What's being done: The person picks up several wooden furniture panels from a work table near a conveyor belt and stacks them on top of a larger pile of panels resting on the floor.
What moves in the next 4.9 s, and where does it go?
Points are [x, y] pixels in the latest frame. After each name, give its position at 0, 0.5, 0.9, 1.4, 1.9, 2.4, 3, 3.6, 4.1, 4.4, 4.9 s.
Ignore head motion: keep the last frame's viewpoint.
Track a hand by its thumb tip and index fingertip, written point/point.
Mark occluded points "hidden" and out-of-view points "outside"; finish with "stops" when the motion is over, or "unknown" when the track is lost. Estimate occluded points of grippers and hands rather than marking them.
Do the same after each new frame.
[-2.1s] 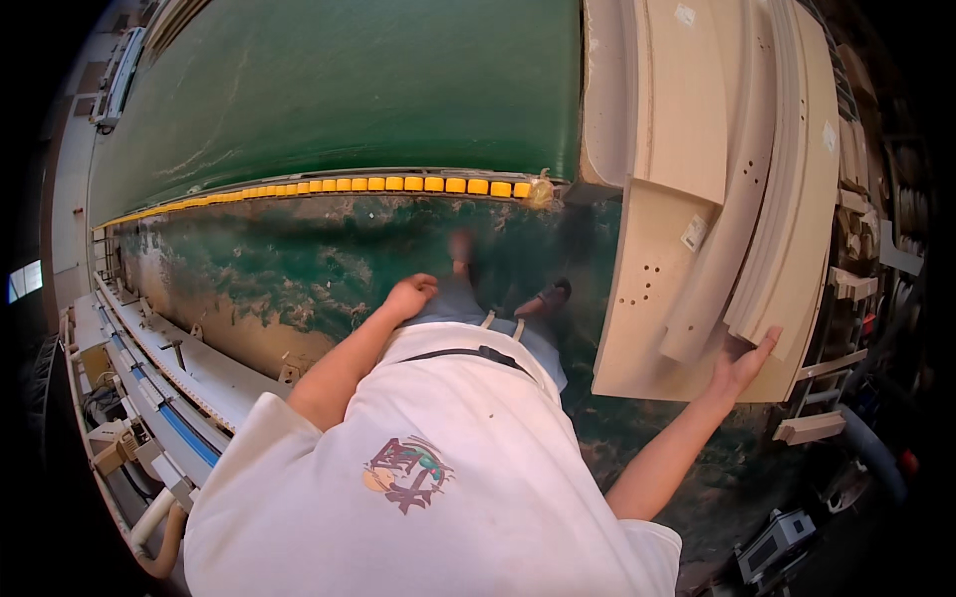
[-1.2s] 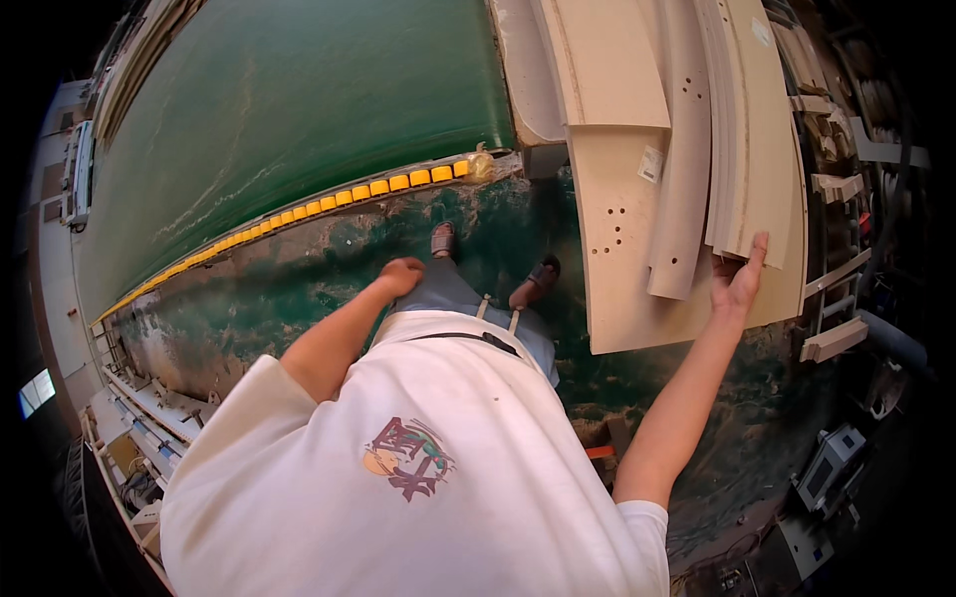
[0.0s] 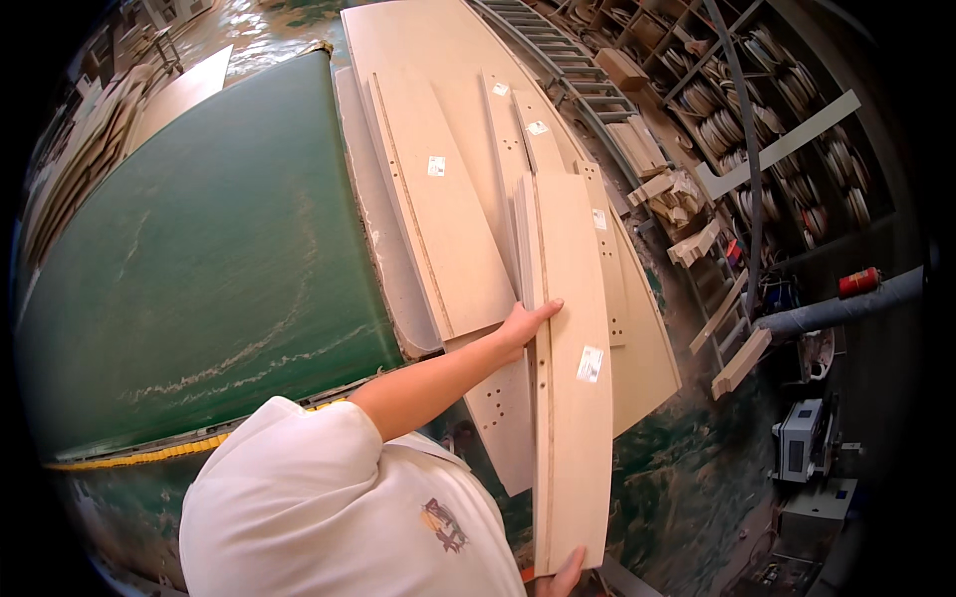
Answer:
wide grooved wooden panels: [571, 366] [522, 322] [471, 235] [468, 225] [466, 224] [466, 224] [433, 240] [431, 228] stops
long narrow drilled wooden panel: [511, 172] [511, 172] [511, 172] [535, 261] [562, 310] [487, 247] [478, 230] stops
medium narrow drilled wooden panels: [541, 149] [541, 149] [541, 149] [541, 149] [541, 149] [541, 149] [573, 231] [574, 253] [584, 315] [596, 351] [608, 361]
left hand: [560, 301]/[547, 308] [496, 252]/[498, 260] [446, 192]/[416, 175] [456, 234]/[430, 199] [573, 313]/[555, 309] [470, 232]/[449, 221] [439, 269]/[427, 275] [423, 288]/[409, 286] [538, 447]/[532, 416] [568, 488]/[563, 473] [609, 376]/[581, 385]
right hand: [583, 543]/[574, 529] [575, 520]/[574, 507] [503, 380]/[506, 374] [528, 402]/[566, 374] [566, 479]/[598, 448] [517, 414]/[545, 369] [585, 333]/[615, 318] [574, 340]/[586, 344] [565, 422]/[573, 419] [568, 472]/[569, 464] [596, 501]/[600, 471]

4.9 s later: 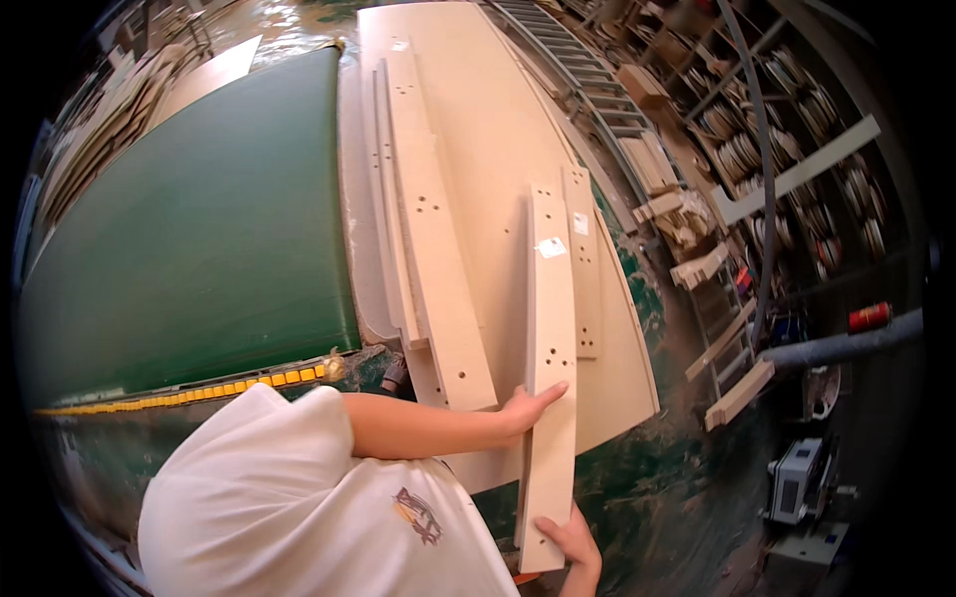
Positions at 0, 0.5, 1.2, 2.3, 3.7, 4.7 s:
wide grooved wooden panels: [396, 216] [396, 216] [396, 216] [412, 228] [401, 365] [443, 392]
long narrow drilled wooden panel: [427, 216] [427, 216] [427, 216] [445, 280] [421, 377] [459, 380]
medium narrow drilled wooden panels: [553, 366] [508, 260] [439, 212] [458, 231] [432, 339] [469, 326]
short narrow drilled wooden panel: [584, 261] [584, 261] [589, 259] [463, 202] [448, 388] [513, 456]
wide grooved wooden panels: [453, 246] [453, 246] hidden [392, 224] hidden [423, 391]
left hand: [564, 385]/[540, 393] [513, 263]/[498, 278] [435, 165]/[429, 163] [402, 254]/[390, 264] [425, 436]/[438, 434] [396, 316]/[381, 321]
right hand: [536, 520]/[549, 488] [514, 450]/[536, 412] [573, 320]/[604, 303] [508, 290]/[503, 289] [509, 473]/[509, 479] [532, 496]/[520, 508]

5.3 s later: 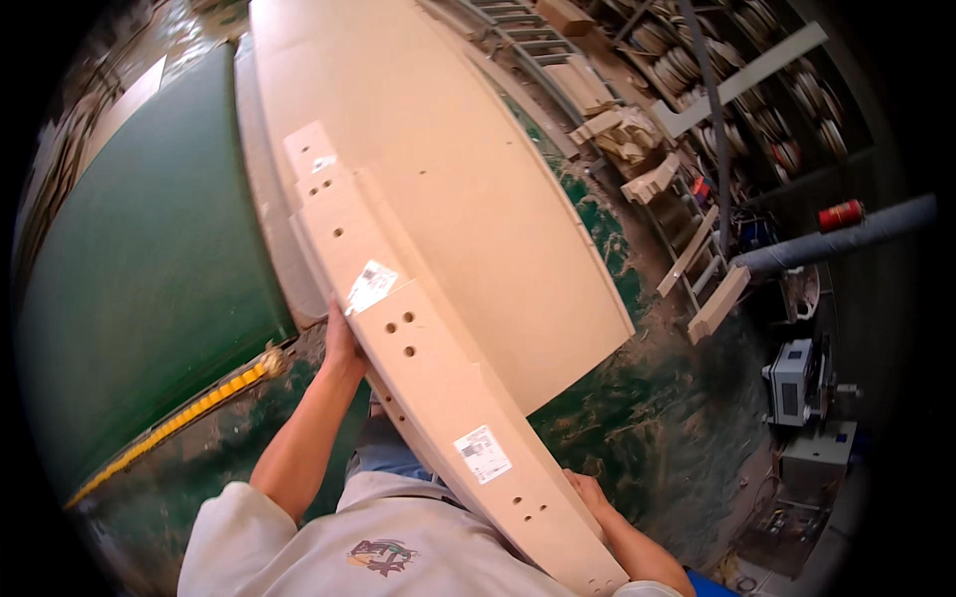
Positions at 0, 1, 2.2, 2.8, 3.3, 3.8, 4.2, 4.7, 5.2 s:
long narrow drilled wooden panel: hidden hidden hidden outside outside outside outside outside [164, 3]
medium narrow drilled wooden panels: [385, 321] [612, 317] [537, 56] outside outside outside outside outside [158, 10]
short narrow drilled wooden panel: [485, 455] [689, 378] [621, 84] outside outside outside outside outside outside
left hand: [338, 290]/[371, 285] [594, 308]/[609, 294] [513, 44]/[517, 44] outside outside outside outside outside [152, 14]/[152, 16]
right hand: [563, 470]/[557, 482] [716, 361]/[711, 374] [641, 82]/[640, 95] outside outside outside outside outside outside

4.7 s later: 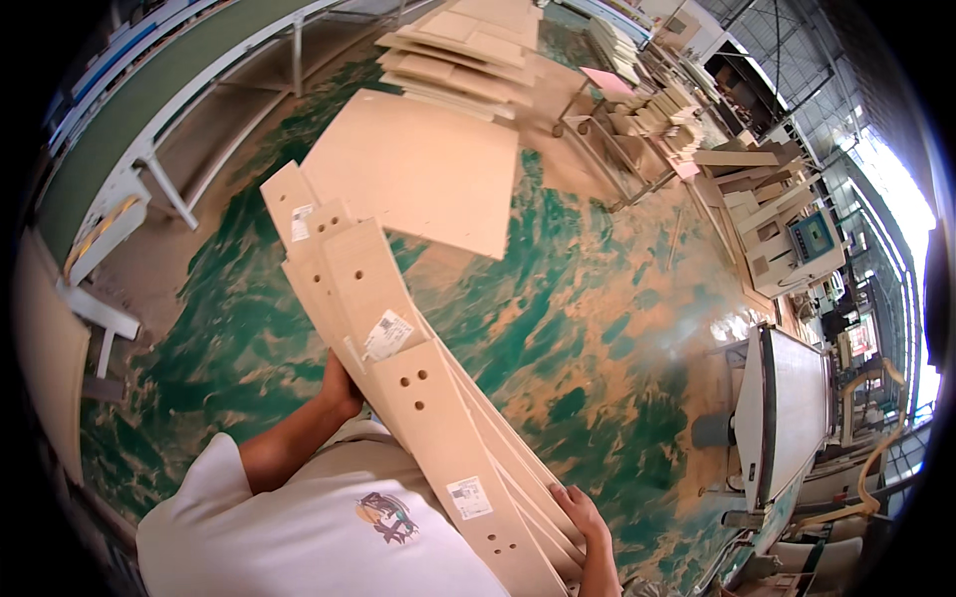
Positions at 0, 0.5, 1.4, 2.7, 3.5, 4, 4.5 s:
wide grooved wooden panels: hidden hidden [621, 131] [602, 90] [612, 92] [615, 91] [623, 84]
long narrow drilled wooden panel: [456, 388] [589, 243] [611, 122] [611, 95] [626, 99] hidden hidden
medium narrow drilled wooden panels: [400, 358] [557, 219] [592, 102] [619, 104] [635, 106] [620, 101] [632, 88]
short narrow drilled wooden panel: [466, 485] [601, 308] [618, 140] [599, 95] [616, 98] [610, 95] [625, 85]
left hand: [346, 332]/[377, 332] [528, 192]/[541, 200] [579, 82]/[585, 91] [610, 87]/[609, 97] [626, 90]/[618, 94] [618, 89]/[611, 95] [624, 82]/[618, 90]
right hand: [557, 488]/[565, 501] [651, 329]/[650, 351] [644, 169]/[643, 186] [598, 104]/[587, 108] [611, 100]/[604, 107] [605, 101]/[602, 107] [626, 79]/[629, 91]

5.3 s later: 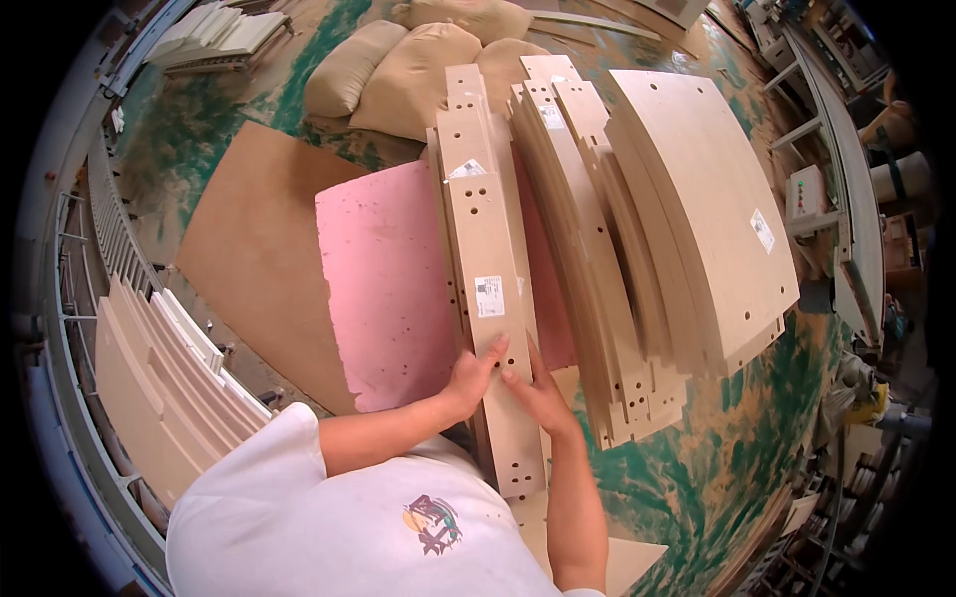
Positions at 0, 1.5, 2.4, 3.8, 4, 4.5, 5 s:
wide grooved wooden panels: [453, 284] [492, 290] [463, 313] stops
long narrow drilled wooden panel: hidden hidden hidden [534, 285] [531, 286] [552, 343] [554, 364]
medium narrow drilled wooden panels: [493, 276] [455, 290] [482, 306] [508, 321] [510, 321] [538, 315] [544, 326]
short narrow drilled wooden panel: [497, 328] [467, 354] [504, 354] [516, 367] [516, 374] [544, 349] [553, 350]
left hand: [502, 336]/[502, 334] [426, 306]/[432, 302] [499, 340]/[504, 344] [523, 359]/[526, 356] [521, 371]/[517, 357] [547, 334]/[537, 316] [557, 319]/[547, 308]
right hand: [504, 370]/[521, 332] [508, 272]/[506, 283] [548, 489]/[553, 436] [547, 385]/[569, 358] [540, 389]/[553, 363] [558, 370]/[554, 354] [595, 479]/[586, 470]

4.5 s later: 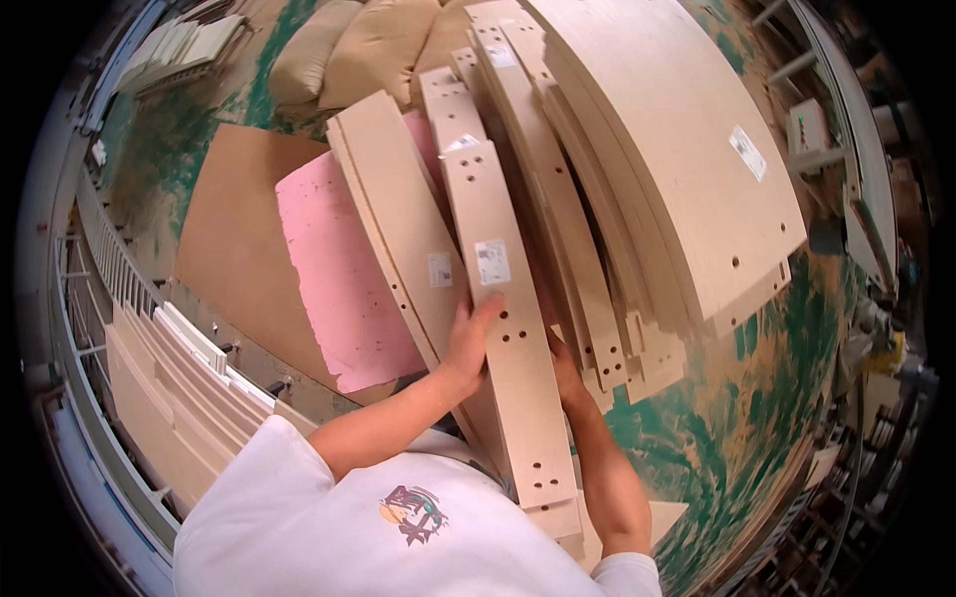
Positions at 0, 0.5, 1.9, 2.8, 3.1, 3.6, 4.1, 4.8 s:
long narrow drilled wooden panel: [515, 306] [524, 328] [512, 322] [507, 264] [509, 257] [522, 248] stops
medium narrow drilled wooden panels: [496, 276] [505, 288] [491, 284] [490, 231] [491, 233] [508, 232] stops
short narrow drilled wooden panel: [508, 313] [519, 313] [499, 299] [490, 238] [495, 244] [509, 240] stops
wide grooved wooden panels: [382, 278] [382, 278] [382, 278] [382, 278] [382, 278] [382, 278] [382, 278] [402, 289]
left hand: [499, 298]/[494, 278] [511, 280]/[506, 267] [509, 256]/[477, 239] [483, 182]/[461, 179] [500, 245]/[480, 253] [506, 256]/[490, 266] [509, 256]/[497, 264] [386, 207]/[381, 207]
right hand: [528, 335]/[528, 316] [585, 450]/[578, 439] [606, 451]/[592, 450] [597, 409]/[581, 396] [626, 433]/[631, 427] [594, 298]/[612, 272] [565, 281]/[575, 255] [558, 462]/[539, 448]

